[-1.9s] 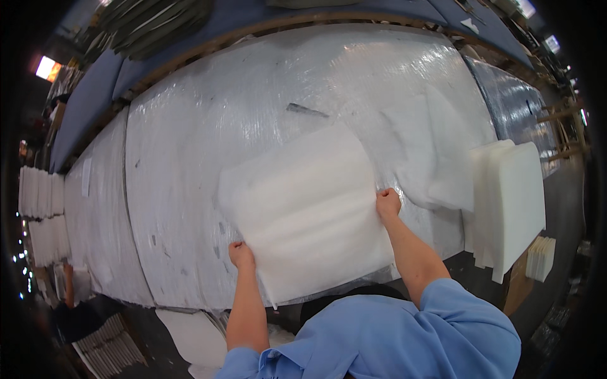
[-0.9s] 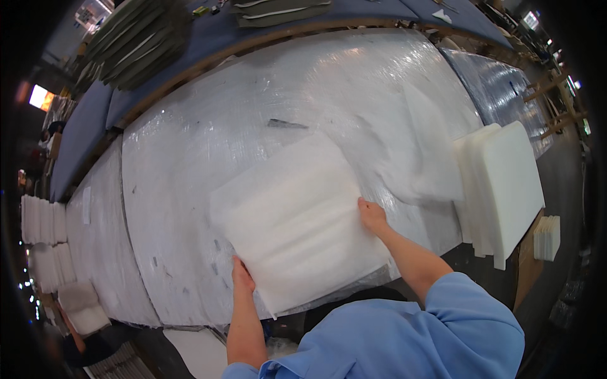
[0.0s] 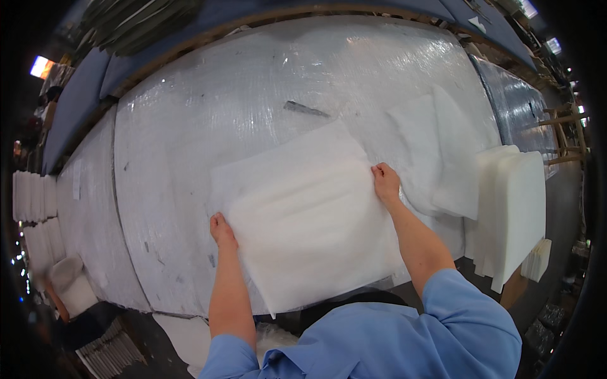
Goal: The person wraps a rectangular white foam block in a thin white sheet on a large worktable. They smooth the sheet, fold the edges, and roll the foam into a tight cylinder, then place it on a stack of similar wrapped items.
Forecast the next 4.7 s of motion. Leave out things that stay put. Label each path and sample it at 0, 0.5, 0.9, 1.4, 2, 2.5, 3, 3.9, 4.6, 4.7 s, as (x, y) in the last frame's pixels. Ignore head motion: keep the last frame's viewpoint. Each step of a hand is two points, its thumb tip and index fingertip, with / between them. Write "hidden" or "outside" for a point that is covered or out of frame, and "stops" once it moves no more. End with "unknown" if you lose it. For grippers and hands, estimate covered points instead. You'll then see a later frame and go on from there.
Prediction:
left hand: (216, 211)/(222, 214) (212, 207)/(223, 207) (212, 201)/(219, 210) (221, 198)/(228, 207) (238, 237)/(239, 233) (230, 225)/(242, 224) (232, 249)/(236, 251) (228, 218)/(231, 220) (213, 233)/(219, 234) (227, 245)/(235, 244)
right hand: (372, 165)/(374, 168) (368, 157)/(366, 166) (367, 149)/(371, 156) (358, 154)/(366, 159) (363, 187)/(370, 176) (359, 173)/(362, 181) (370, 189)/(382, 182) (362, 167)/(362, 164) (393, 172)/(389, 178) (389, 201)/(384, 204)

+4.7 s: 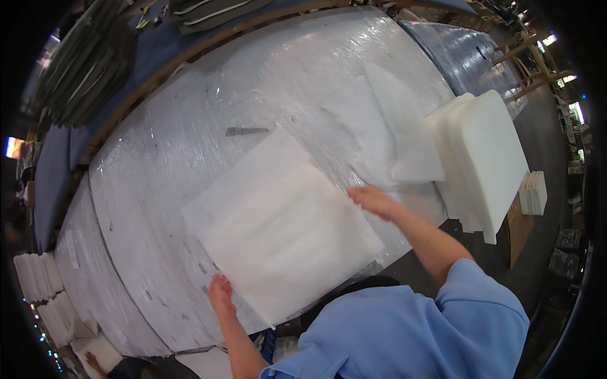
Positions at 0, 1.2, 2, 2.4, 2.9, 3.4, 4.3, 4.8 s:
left hand: (214, 272)/(222, 270) (231, 296)/(238, 298) (243, 298)/(255, 295) (244, 302)/(249, 302) (247, 302)/(256, 298) (244, 302)/(258, 292) (221, 263)/(227, 264) (205, 229)/(208, 234)
right hand: (345, 190)/(345, 194) (363, 207)/(357, 217) (355, 230)/(352, 235) (371, 217)/(365, 224) (357, 241)/(359, 239) (354, 240)/(350, 246) (339, 194)/(344, 196) (316, 165)/(322, 172)

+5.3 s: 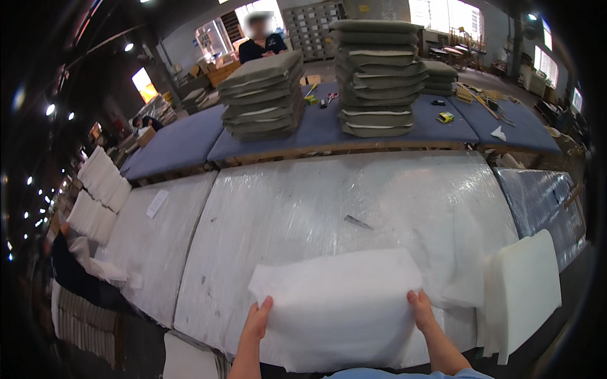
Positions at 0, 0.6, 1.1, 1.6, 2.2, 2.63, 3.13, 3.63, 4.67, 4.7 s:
foam block covered in white batting sheet: (341, 308) (350, 320) (344, 333) (344, 340) (333, 352) (331, 357) (332, 347) (340, 363) (336, 362) (344, 368)
left hand: (268, 297)/(271, 298) (258, 313)/(262, 307) (273, 321)/(275, 314) (274, 319)/(279, 313) (275, 331)/(282, 327) (275, 341)/(283, 337) (246, 357)/(236, 348) (355, 377)/(347, 366) (397, 367)/(383, 352) (398, 366)/(383, 352)
right hand: (407, 291)/(405, 286) (437, 311)/(427, 309) (419, 331)/(420, 322) (432, 324)/(435, 313) (339, 344)/(353, 326) (330, 347)/(349, 339) (331, 342)/(347, 335) (342, 337)/(343, 340) (375, 334)/(377, 333) (381, 332)/(385, 334)

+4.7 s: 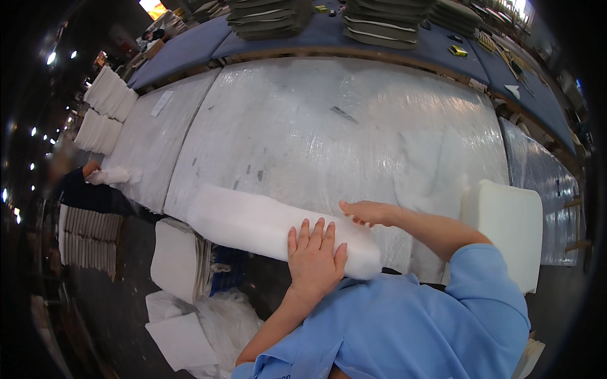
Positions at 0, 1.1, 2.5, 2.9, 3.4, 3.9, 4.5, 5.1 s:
left hand: (342, 247)/(330, 224) (353, 247)/(323, 214) (350, 252)/(325, 214) (298, 246)/(271, 217) (300, 239)/(276, 212) (295, 233)/(274, 210) (293, 240)/(283, 216) (295, 247)/(266, 217)
right hand: (339, 213)/(346, 222) (334, 228)/(337, 232) (327, 221)/(325, 215) (305, 229)/(301, 225) (300, 232)/(304, 231) (295, 227)/(293, 225) (294, 229)/(299, 228) (275, 224)/(284, 221)

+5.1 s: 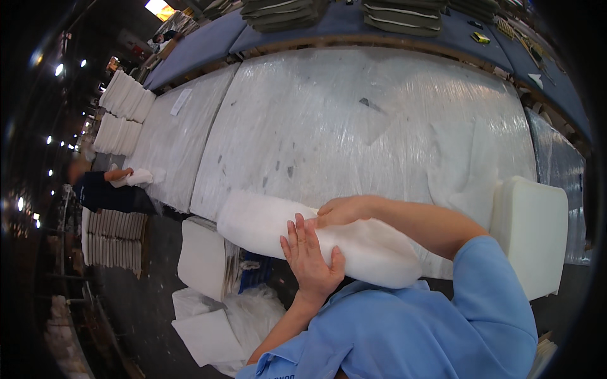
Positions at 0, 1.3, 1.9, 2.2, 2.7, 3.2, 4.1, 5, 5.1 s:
foam block covered in white batting sheet: (320, 241) (316, 244) (306, 236) (311, 237) (306, 247) (309, 246) (314, 248) (325, 243) (328, 244)
left hand: (334, 250)/(304, 220) (309, 246)/(310, 238) (315, 242)/(316, 234) (317, 244)/(315, 232) (282, 247)/(282, 239) (282, 249)/(283, 241) (270, 243)/(269, 231) (311, 259)/(317, 239) (315, 259)/(320, 239)
right hand: (312, 225)/(320, 221) (301, 226)/(313, 228) (301, 205)/(312, 210) (275, 219)/(285, 219) (278, 229)/(291, 231) (286, 215)/(298, 218) (290, 223)/(295, 218) (325, 233)/(334, 222) (345, 224)/(354, 215)

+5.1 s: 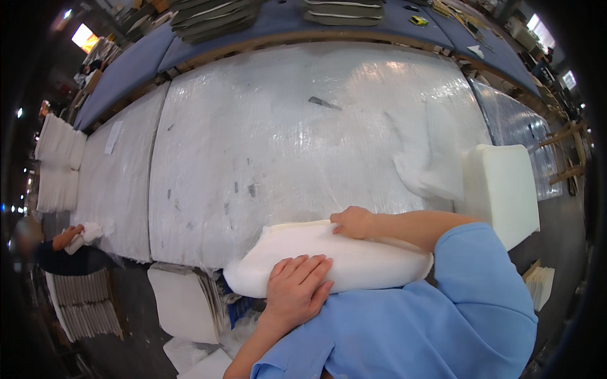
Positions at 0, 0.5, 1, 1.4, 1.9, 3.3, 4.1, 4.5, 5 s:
foam block covered in white batting sheet: (327, 260) (339, 254) (351, 245) (363, 233) (367, 233) (349, 253) (359, 253) (354, 255) (346, 261)
small scrap of white batting: (336, 227) (394, 201) (390, 198) (437, 113) (483, 136) stops
left hand: (329, 283)/(329, 261) (324, 273)/(322, 253) (361, 258)/(362, 232) (375, 229)/(368, 223) (373, 225)/(368, 229) (369, 225)/(351, 197) (368, 224)/(353, 202) (369, 223)/(352, 201) (303, 265)/(284, 245)
right hand: (332, 233)/(335, 220) (385, 204)/(383, 197) (382, 208)/(384, 190) (438, 118)/(441, 106) (451, 127)/(447, 114) (400, 235)/(379, 229) unknown

